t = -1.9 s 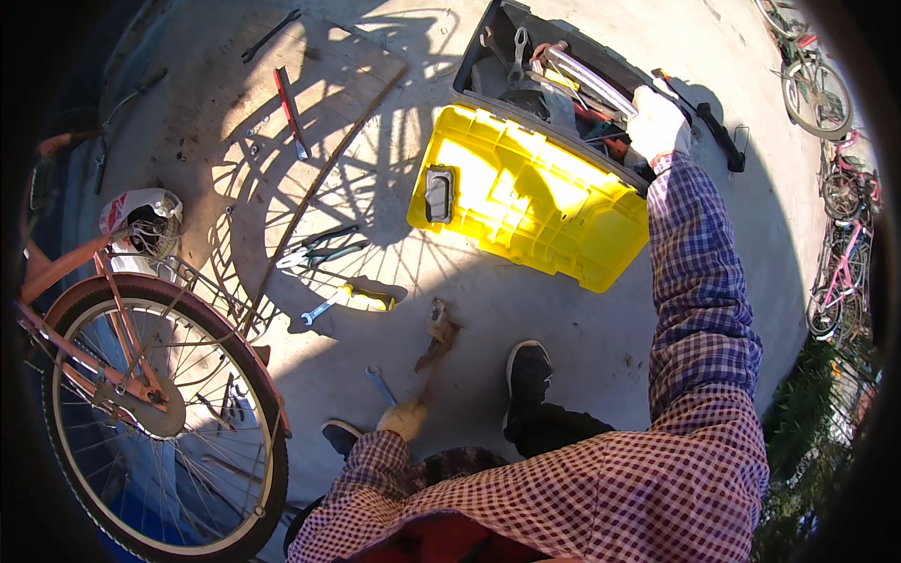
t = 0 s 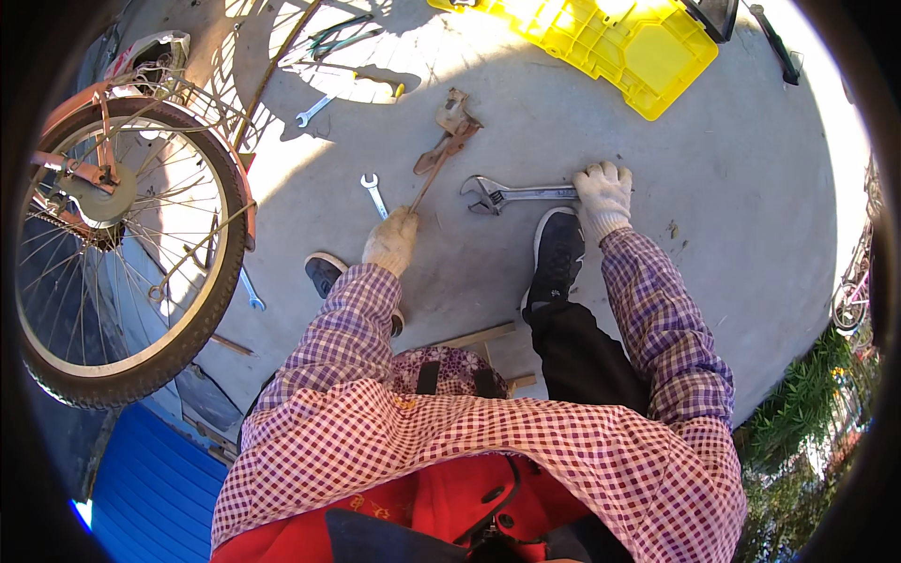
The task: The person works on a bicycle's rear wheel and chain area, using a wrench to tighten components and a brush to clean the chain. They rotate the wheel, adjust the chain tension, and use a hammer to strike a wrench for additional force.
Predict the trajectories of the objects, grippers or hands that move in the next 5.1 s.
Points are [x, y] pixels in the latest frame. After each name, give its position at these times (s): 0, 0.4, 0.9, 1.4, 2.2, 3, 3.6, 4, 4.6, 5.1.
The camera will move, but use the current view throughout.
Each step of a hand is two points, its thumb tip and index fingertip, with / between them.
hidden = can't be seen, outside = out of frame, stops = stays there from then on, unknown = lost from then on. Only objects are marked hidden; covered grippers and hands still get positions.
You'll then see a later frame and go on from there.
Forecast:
large silver adjustable wrench: [532, 193] [540, 214] [504, 161] [575, 106] [512, 151] [524, 144] [446, 186] [811, 354] [538, 104] [489, 168]
rusty bicycle kickstand: [439, 163] [440, 161] [436, 156] [432, 150] [455, 188] [445, 151] [435, 157] [435, 155] [440, 151] [442, 160]
left hand: [414, 216]/[405, 213] [408, 211]/[405, 211] [403, 203]/[401, 201] [392, 190]/[392, 189] [408, 223]/[405, 217] [401, 191]/[399, 187] [401, 189]/[397, 185] [399, 190]/[396, 190] [403, 189]/[400, 187] [399, 200]/[393, 199]
right hand: [587, 194]/[580, 179] [567, 249]/[570, 238] [521, 199]/[526, 209] [589, 205]/[557, 181] [496, 216]/[493, 214] [540, 191]/[518, 199] [470, 213]/[466, 226] [790, 418]/[728, 221] [558, 193]/[530, 182] [499, 200]/[487, 219]

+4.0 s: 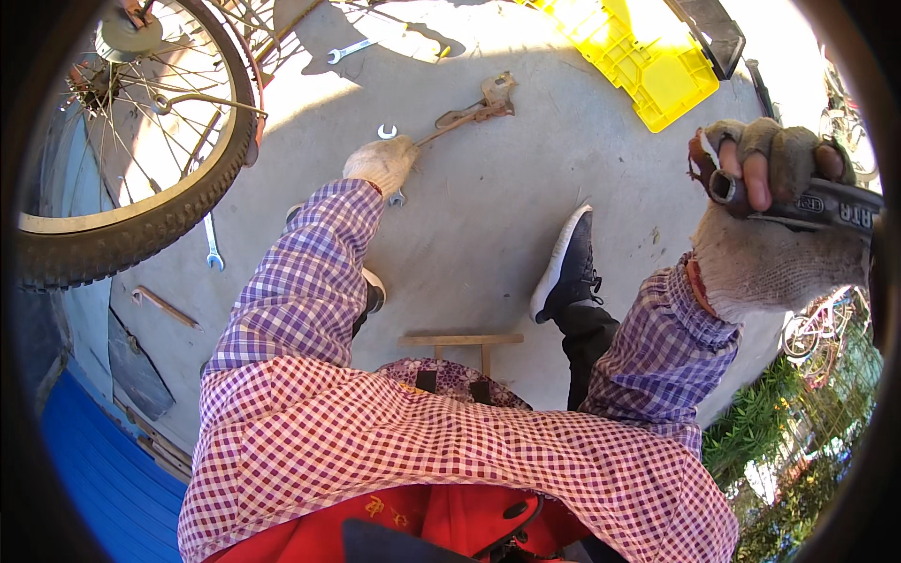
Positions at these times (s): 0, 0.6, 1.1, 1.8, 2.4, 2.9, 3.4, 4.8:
large silver adjustable wrench: [838, 207] [632, 62] [512, 143] [517, 165] [527, 189] [546, 168] [524, 157] [732, 208]
right hand: [838, 265]/[776, 137] [641, 129]/[601, 127] [518, 174]/[499, 193] [516, 188]/[500, 213] [516, 200]/[519, 214] [548, 196]/[531, 197] [513, 192]/[514, 202] [660, 155]/[641, 149]

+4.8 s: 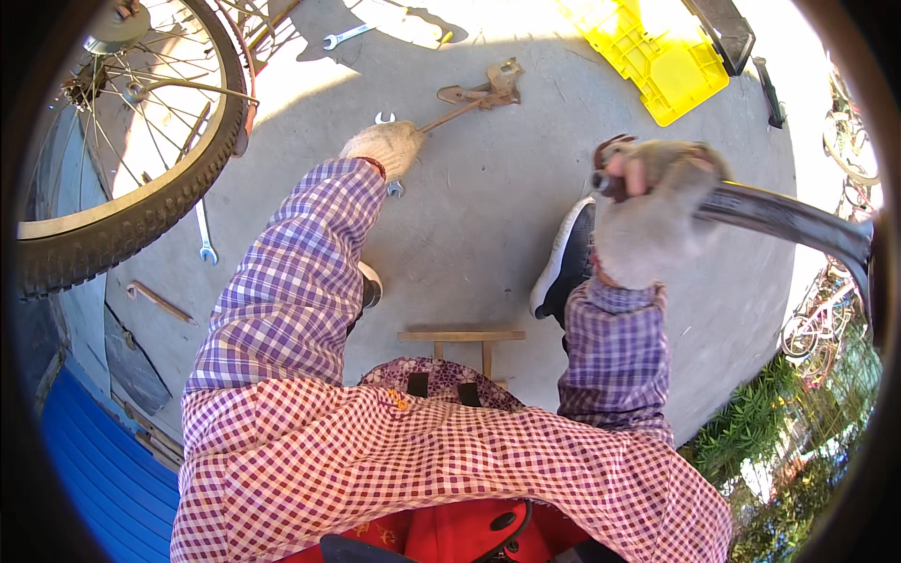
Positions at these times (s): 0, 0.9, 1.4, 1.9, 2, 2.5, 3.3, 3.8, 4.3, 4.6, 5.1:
large silver adjustable wrench: [753, 208] [525, 140] [655, 158] hidden [862, 254] [751, 80] [818, 163] [604, 103] [517, 157] [735, 100] [521, 154]
right hand: [679, 148]/[658, 140] [504, 168]/[508, 176] [622, 166]/[606, 163] [833, 157]/[787, 140] [820, 179]/[775, 156] [687, 108]/[669, 120] unknown

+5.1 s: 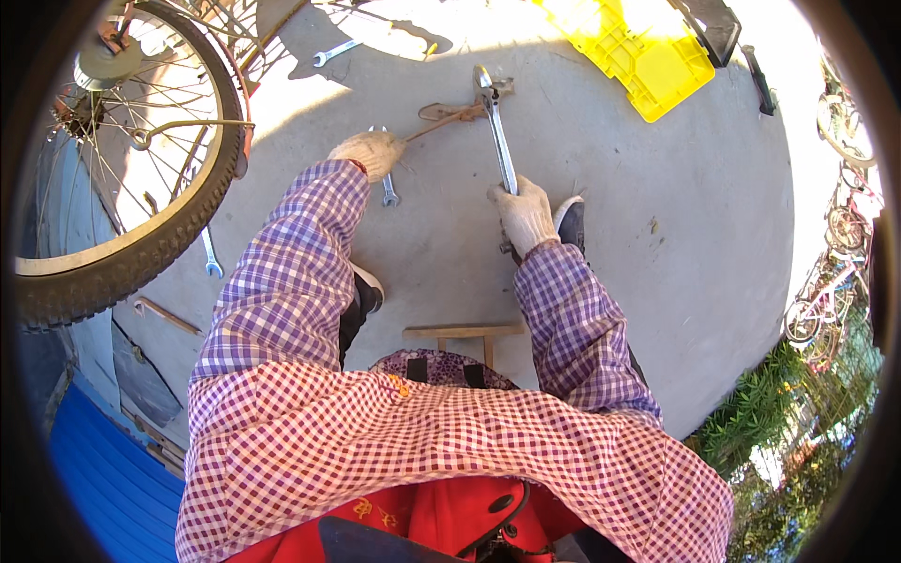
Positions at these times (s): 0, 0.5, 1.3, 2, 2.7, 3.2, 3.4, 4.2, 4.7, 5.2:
large silver adjustable wrench: [503, 152] [554, 180] [523, 166] [536, 119] stops
rusty bicycle kickstand: [446, 121] [449, 127] [477, 130] [488, 21] [535, 37] [576, 59] [582, 58] [588, 79] [593, 82] [606, 92]
left hand: [395, 146]/[387, 151] [397, 158]/[389, 159] [438, 166]/[440, 184] [456, 149]/[456, 147] [515, 165]/[519, 157] [525, 202]/[535, 196] [518, 199]/[529, 192] [502, 186]/[509, 182] [501, 188]/[507, 182] [559, 103]/[553, 124]
right hand: [495, 193]/[499, 199] [535, 202]/[538, 213] [518, 144]/[505, 143] [512, 17]/outside [576, 3]/outside [667, 7]/outside [680, 14]/outside [707, 42]/[667, 1] [713, 49]/[682, 25] [734, 76]/[699, 39]

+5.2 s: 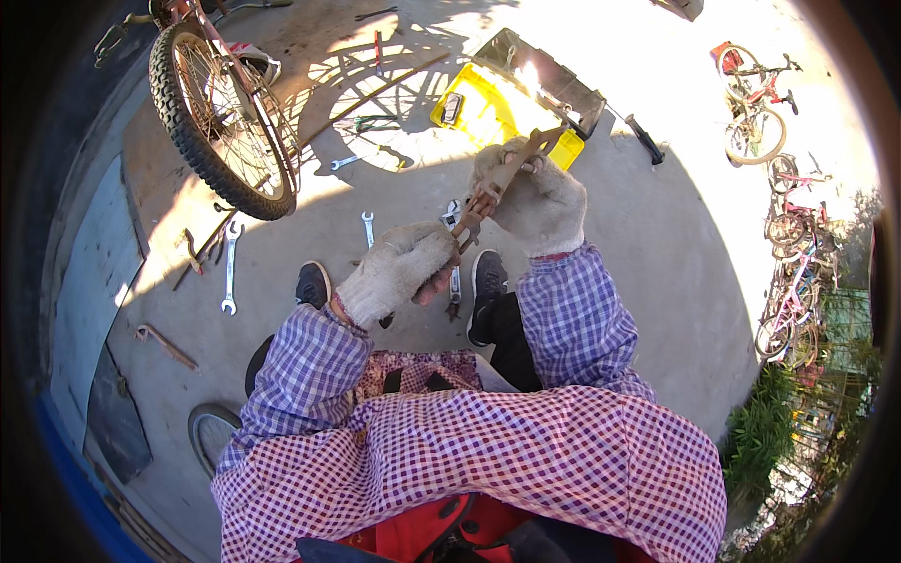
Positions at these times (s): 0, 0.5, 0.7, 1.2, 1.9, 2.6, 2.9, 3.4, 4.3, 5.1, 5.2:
rusty bicycle kickstand: [470, 222] [454, 214] [450, 210] [441, 207] [425, 193] [422, 219] [421, 223] [423, 227] [411, 226] stops
left hand: [446, 244]/[454, 261] [442, 243]/[434, 229] [436, 239]/[429, 227] [426, 234]/[419, 224] [427, 221]/[427, 235] [423, 232]/[427, 235] [422, 238]/[423, 240] [424, 241]/[426, 241] [412, 243]/[410, 233] stops
right hand: [546, 155]/[510, 149] [537, 146]/[498, 131] [517, 145]/[495, 134] [514, 184]/[474, 148] [418, 209]/[462, 174] [431, 201]/[459, 195] [433, 205]/[460, 202] [430, 214]/[456, 213] [420, 208]/[437, 204] [421, 215]/[449, 199] [420, 212]/[447, 199]

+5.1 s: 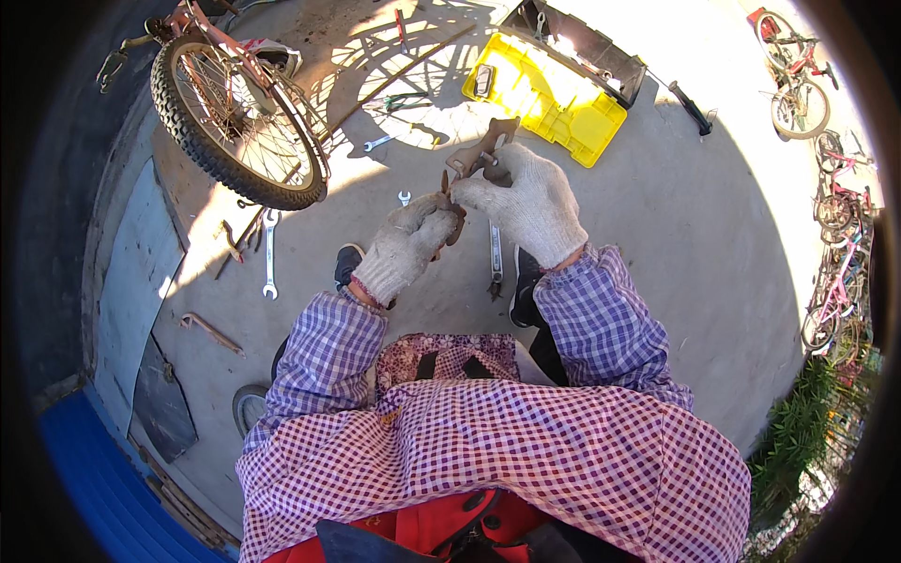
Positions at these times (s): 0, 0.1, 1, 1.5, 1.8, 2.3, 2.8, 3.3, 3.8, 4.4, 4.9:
rusty bicycle kickstand: [449, 203] [449, 203] [441, 205] [444, 208] [446, 213] [445, 221] [450, 228] [450, 230] [453, 227] [452, 220] [449, 217]
left hand: [452, 214]/[458, 213] [451, 216]/[453, 214] [444, 220]/[439, 211] [450, 215]/[451, 229] [451, 222]/[457, 229] [446, 228]/[457, 243] [447, 230]/[459, 258] [444, 233]/[456, 259] [451, 231]/[465, 256] [454, 233]/[466, 245] [454, 228]/[460, 230]
right hand: [457, 193]/[489, 172] [456, 190]/[486, 172] [451, 190]/[482, 188] [447, 196]/[477, 177] [463, 195]/[483, 176] [501, 154]/[500, 150] [494, 190]/[479, 153] [489, 179]/[480, 154] [492, 172]/[484, 149] [495, 154]/[489, 153] [497, 159]/[482, 168]

